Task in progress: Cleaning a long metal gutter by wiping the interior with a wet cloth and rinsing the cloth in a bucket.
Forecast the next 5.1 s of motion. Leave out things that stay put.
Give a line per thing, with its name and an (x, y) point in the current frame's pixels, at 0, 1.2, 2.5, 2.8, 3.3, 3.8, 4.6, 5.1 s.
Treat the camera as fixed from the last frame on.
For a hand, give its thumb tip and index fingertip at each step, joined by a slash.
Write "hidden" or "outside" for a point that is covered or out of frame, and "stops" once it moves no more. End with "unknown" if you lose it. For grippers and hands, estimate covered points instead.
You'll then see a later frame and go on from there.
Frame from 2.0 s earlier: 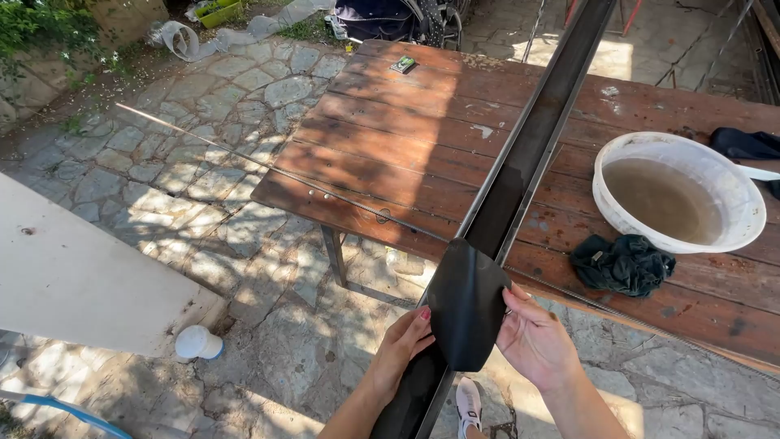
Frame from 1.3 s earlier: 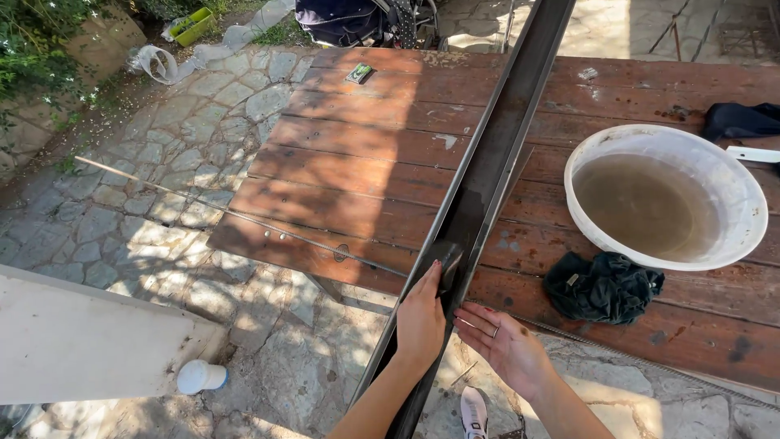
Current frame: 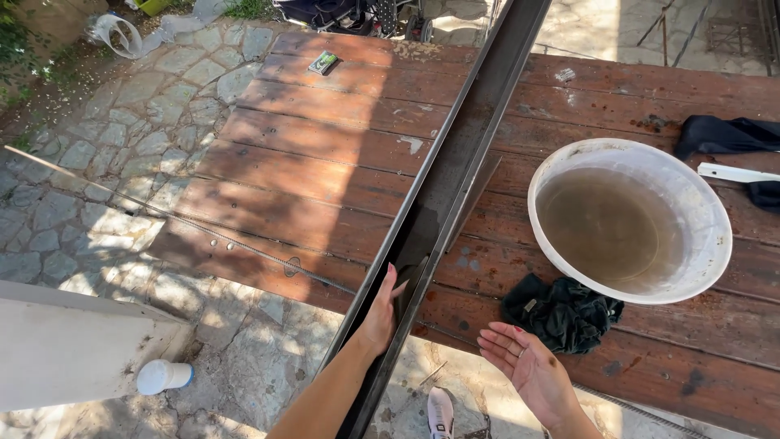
black sandpaper sheet: (397, 293) (412, 265) (388, 336) outside outside (354, 435) (381, 328) (424, 263)
left hand: (391, 268)/(393, 267) (400, 257)/(407, 249) (370, 324)/(420, 325) outside outside outside/(375, 424) (362, 324)/(369, 318) (410, 256)/(433, 261)
right hand: (520, 328)/(492, 323) (517, 314)/(515, 303) (521, 349)/(522, 331) (510, 384)/(511, 367) (496, 431)/(495, 411) outside/(524, 427) (520, 309)/(515, 296) (524, 288)/(519, 278)

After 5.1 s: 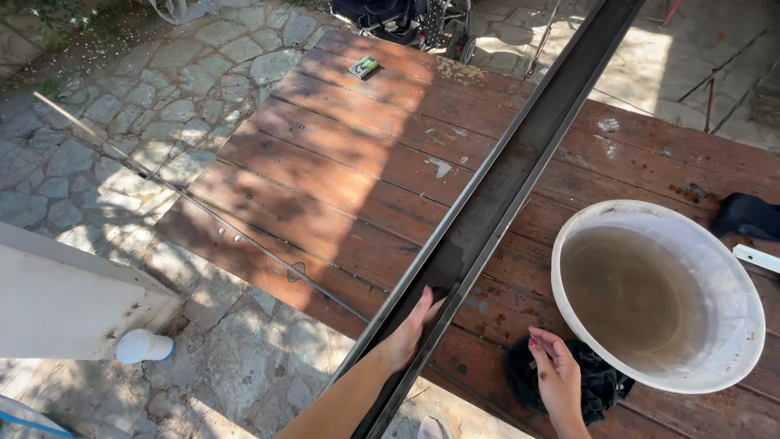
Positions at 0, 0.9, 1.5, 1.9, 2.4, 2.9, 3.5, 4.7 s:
black sandpaper sheet: (435, 298) (440, 295) (352, 422) outside (334, 437) outside (341, 431) (381, 345)
left hand: (424, 290)/(443, 295) (428, 291)/(436, 280) (334, 437)/(366, 415) outside/(354, 431) outside/(355, 423) outside outside/(353, 429) (382, 378)/(398, 346)
right hand: (534, 343)/(530, 331) (525, 365)/(521, 350) (547, 398)/(549, 382) (536, 372)/(555, 350) (539, 372)/(558, 350) (539, 380)/(558, 354) (537, 384)/(554, 356) (536, 384)/(551, 357)

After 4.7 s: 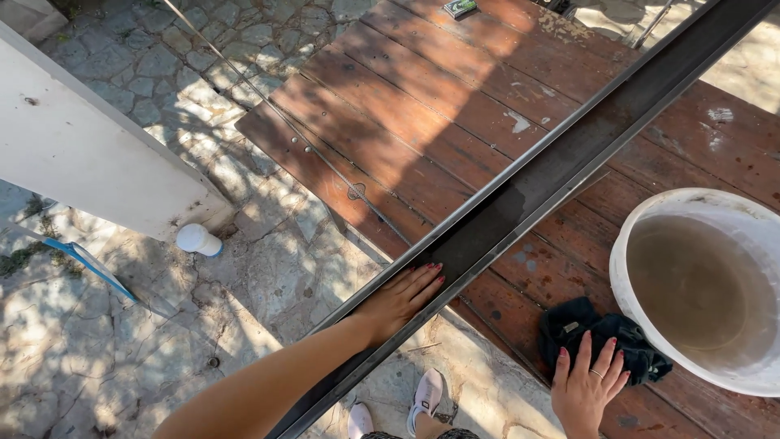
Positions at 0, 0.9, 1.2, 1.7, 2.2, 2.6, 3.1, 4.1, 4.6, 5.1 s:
black sandpaper sheet: (424, 276) (444, 258) (431, 278) (415, 288) (475, 240) (421, 276) (434, 258) (458, 254) (445, 282) (360, 356)
left hand: (418, 306)/(441, 281) (452, 281)/(458, 247) (431, 304)/(440, 270) (416, 315)/(427, 282) (484, 261)/(484, 232) (426, 301)/(432, 263) (437, 281)/(445, 248) (454, 276)/(472, 249) (449, 308)/(455, 268) (362, 385)/(372, 343)
right hand: (563, 355)/(586, 335) (562, 355)/(586, 339) (560, 351)/(585, 338) (565, 351)/(589, 338) (565, 355)/(589, 342) (564, 351)/(585, 336) (563, 349)/(586, 335) (570, 352)/(592, 341) (583, 352)/(604, 344) (581, 352)/(599, 342)

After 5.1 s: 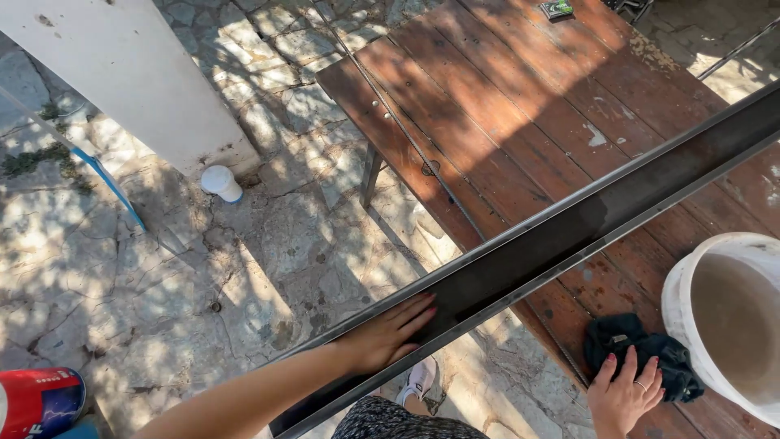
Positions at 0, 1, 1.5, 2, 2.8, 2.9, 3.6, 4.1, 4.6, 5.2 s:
black sandpaper sheet: (420, 320) (348, 365) (357, 358) (397, 331) (455, 290) (439, 305) (500, 262) (521, 247) (522, 246) (514, 251)
left hand: (420, 346)/(435, 309) (331, 399)/(346, 354) (342, 387)/(357, 344) (392, 355)/(411, 323) (457, 312)/(471, 281) (434, 328)/(450, 295) (503, 282)/(518, 253) (519, 270)/(537, 240) (510, 267)/(540, 240) (514, 276)/(528, 243)
right hand: (614, 356)/(629, 350) (616, 352)/(634, 346) (614, 351)/(632, 346) (615, 350)/(632, 344) (611, 353)/(627, 344) (610, 353)/(627, 345) (604, 352)/(627, 347) (599, 360)/(621, 352) stops

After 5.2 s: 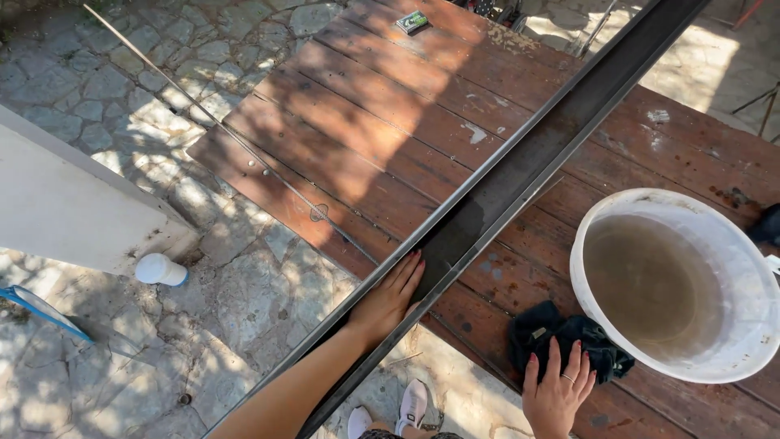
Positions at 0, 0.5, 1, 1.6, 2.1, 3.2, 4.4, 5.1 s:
black sandpaper sheet: (412, 276) (451, 236) (436, 259) (459, 232) (431, 249) (426, 238) (384, 282) (414, 254)
left hand: (418, 301)/(423, 264) (459, 257)/(458, 223) (439, 284)/(443, 249) (439, 252)/(471, 228) (440, 274)/(442, 239) (414, 254)/(440, 225) (375, 302)/(397, 272) (406, 273)/(427, 244)
right hand: (533, 359)/(552, 341) (538, 358)/(557, 340) (533, 358)/(553, 340) (533, 357)/(552, 338) (529, 360)/(550, 340) (529, 361)/(550, 341) (532, 353)/(536, 344) (527, 367)/(539, 343)

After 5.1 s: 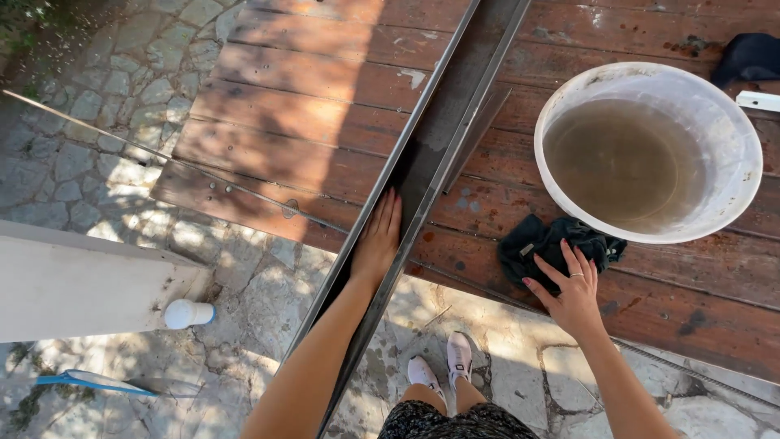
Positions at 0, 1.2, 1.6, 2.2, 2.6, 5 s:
black sandpaper sheet: (390, 213) (354, 274) (321, 365) (338, 365) (348, 366) hidden
dark green cloth: (559, 249) (569, 242) (559, 106) (406, 182) (436, 164) outside
left hand: (389, 234)/(398, 199) (344, 301)/(364, 261) (324, 398)/(315, 357) (347, 397)/(328, 356) (354, 401)/(338, 359) unknown
right hand: (529, 281)/(534, 256) (573, 261)/(570, 238) (654, 81)/(639, 61) (378, 225)/(396, 203) (389, 219)/(425, 152) outside

